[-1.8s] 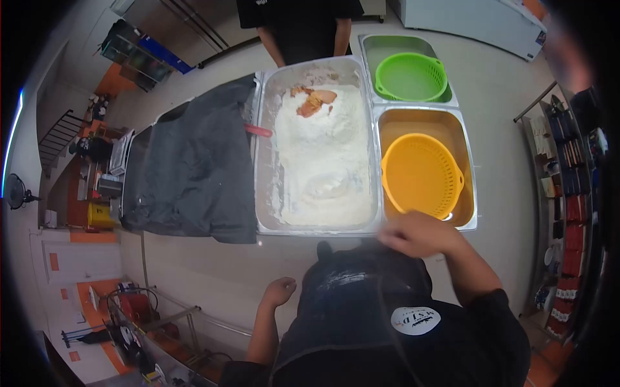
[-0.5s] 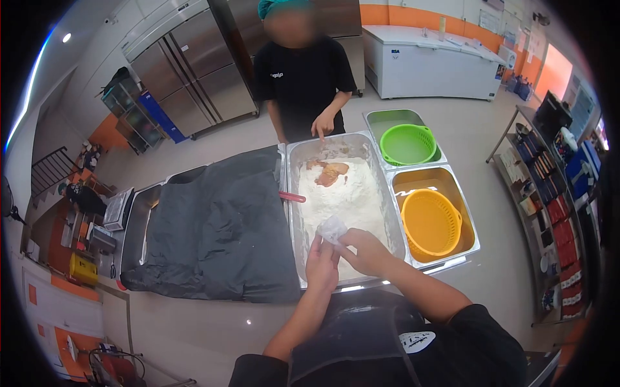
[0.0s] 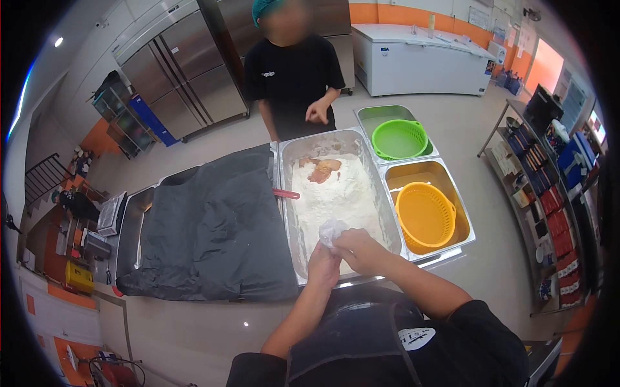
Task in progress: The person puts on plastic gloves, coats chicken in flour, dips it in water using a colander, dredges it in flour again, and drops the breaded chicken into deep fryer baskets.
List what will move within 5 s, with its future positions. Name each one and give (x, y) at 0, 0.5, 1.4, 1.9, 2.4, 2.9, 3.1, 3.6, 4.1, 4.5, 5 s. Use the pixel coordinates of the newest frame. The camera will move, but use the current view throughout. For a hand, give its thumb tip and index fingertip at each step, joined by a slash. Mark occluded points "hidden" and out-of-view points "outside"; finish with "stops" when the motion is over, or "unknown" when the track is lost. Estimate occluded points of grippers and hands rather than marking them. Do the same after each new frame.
left hand: (327, 238)/(332, 231) (320, 241)/(327, 236) (306, 237)/(325, 227) (304, 241)/(320, 231) (304, 240)/(323, 227) (293, 237)/(308, 216) (294, 235)/(310, 215) (308, 221)/(329, 207) (314, 210)/(323, 218) (317, 214)/(319, 219) (301, 206)/(315, 206)
right hand: (339, 253)/(335, 249) (338, 254)/(338, 254) (350, 223)/(346, 213) (331, 264)/(327, 256) (341, 263)/(335, 258) (337, 270)/(334, 267) (337, 267)/(333, 265) (346, 262)/(343, 259) (345, 267)/(346, 266) (356, 240)/(355, 233) (353, 240)/(355, 237)

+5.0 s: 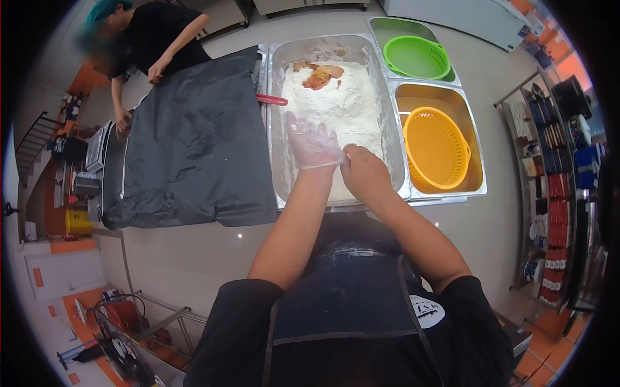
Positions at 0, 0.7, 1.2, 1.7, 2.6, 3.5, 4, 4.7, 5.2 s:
left hand: (285, 114)/(305, 115) (351, 117)/(340, 130) (374, 145)/(354, 131) (351, 201)/(359, 162) (339, 221)/(368, 190) (336, 197)/(367, 157) (348, 236)/(367, 206) (268, 339)/(260, 336) (241, 346)/(240, 345)
right hand: (347, 162)/(351, 158) (430, 249)/(427, 248) (413, 243)/(407, 241) (370, 281)/(367, 268) (349, 267)/(351, 242) (350, 274)/(358, 257) (362, 277)/(349, 245) (215, 325)/(231, 327) outside

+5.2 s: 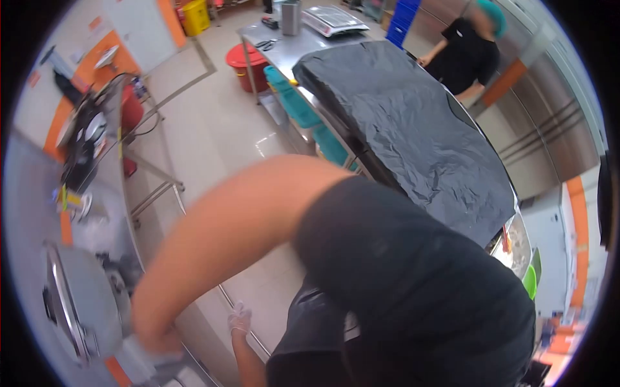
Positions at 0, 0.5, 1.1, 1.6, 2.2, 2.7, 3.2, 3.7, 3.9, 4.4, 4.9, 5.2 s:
left hand: (249, 311)/(242, 305) (210, 255)/(212, 258) (161, 136)/(163, 140) (177, 85)/(178, 89) (216, 32)/(218, 34) (241, 12)/(246, 14) outside outside/(283, 2) outside/(283, 3) outside/(284, 1) outside outside
right hand: (184, 350)/(167, 328) (151, 157)/(151, 160) (193, 72)/(194, 74) outside outside outside outside outside outside outside outside outside

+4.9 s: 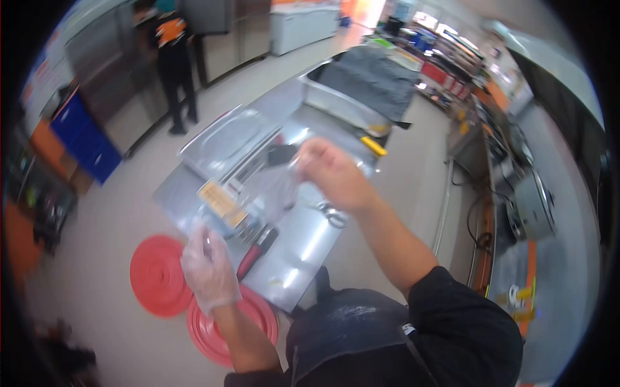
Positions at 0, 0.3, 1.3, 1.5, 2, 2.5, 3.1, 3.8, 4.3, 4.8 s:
left hand: (219, 239)/(209, 227) (376, 231)/(375, 219) (483, 197)/(480, 195) (476, 177)/(472, 176) (470, 130)/(467, 124) (472, 132)/(468, 132) (455, 105)/(452, 106) (438, 77)/(433, 79) (439, 74)/(435, 76) (436, 78)/(433, 79)
right hand: (303, 159)/(300, 159) (404, 202)/(401, 201) (497, 205)/(495, 205) (493, 188)/(491, 189) (489, 156)/(487, 159) (474, 134)/(472, 139) (457, 112)/(457, 115) (438, 83)/(436, 83) (436, 76)/(434, 77) (436, 75)/(436, 77)

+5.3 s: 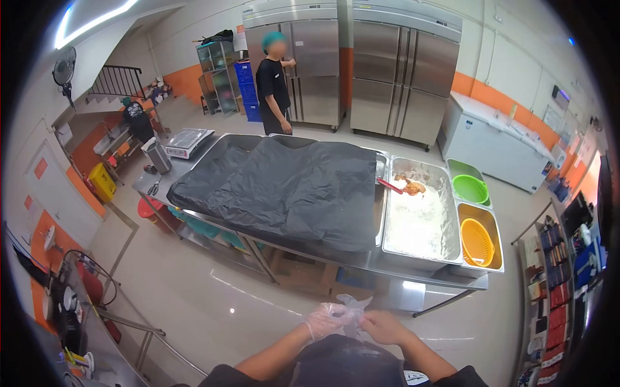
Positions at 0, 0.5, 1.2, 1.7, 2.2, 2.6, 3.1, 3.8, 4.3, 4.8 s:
large chicken piece: (416, 187) (416, 187) (416, 187) (416, 187) (416, 187) (416, 187) (416, 187) (416, 187) (405, 197) (415, 217)
chicken wing piece: (409, 191) (409, 191) (409, 191) (409, 191) (409, 191) (409, 191) (409, 191) (409, 191) (402, 209) (396, 253)
left hand: (351, 317)/(352, 315) (335, 333)/(334, 330) (456, 339)/(453, 337) (487, 342)/(483, 342) (501, 336)/(497, 336) (491, 312)/(492, 310) (458, 267)/(459, 265) (417, 233)/(412, 231) (416, 234)/(409, 233) (414, 236)/(408, 236)
right hand: (362, 320)/(363, 326) (352, 338)/(354, 333) (465, 313)/(441, 308) (502, 311)/(487, 298) (517, 301)/(501, 294) (526, 292)/(518, 276) (502, 232)/(497, 215) (429, 186)/(432, 186) (403, 203)/(403, 207) (404, 193)/(408, 193)

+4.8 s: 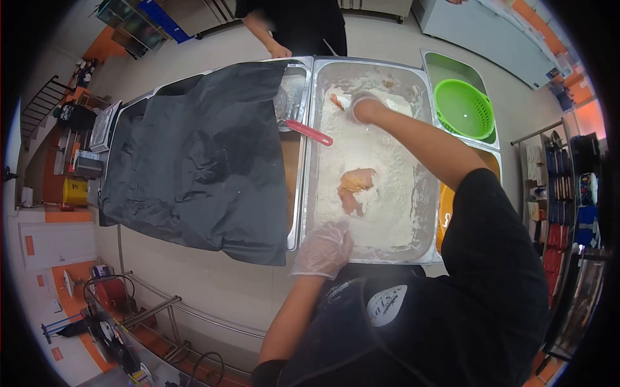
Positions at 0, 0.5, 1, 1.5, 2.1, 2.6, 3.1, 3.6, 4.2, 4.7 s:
small chicken piece: (340, 102) (338, 151) (362, 175) (368, 184) (367, 198) (371, 143) stops
large chicken piece: (358, 179) (358, 179) hidden hidden hidden (359, 182) (357, 180) (372, 174) (370, 179) (361, 172)
left hand: (348, 234)/(343, 226) (351, 236)/(346, 228) (353, 194)/(354, 198) (363, 189)/(355, 188) (357, 191)/(373, 196) (324, 188)/(324, 193) (335, 188)/(333, 184) (370, 180)/(366, 179) (365, 169)/(374, 181) (345, 168)/(358, 168)
right hand: (348, 122)/(356, 118) (337, 152)/(339, 152) (361, 176)/(369, 167) (374, 189)/(379, 182) (383, 180)/(369, 191) (375, 186)/(372, 177) (365, 184)/(370, 174) (382, 174)/(382, 176) (375, 175)/(372, 180) (361, 180)/(359, 181)

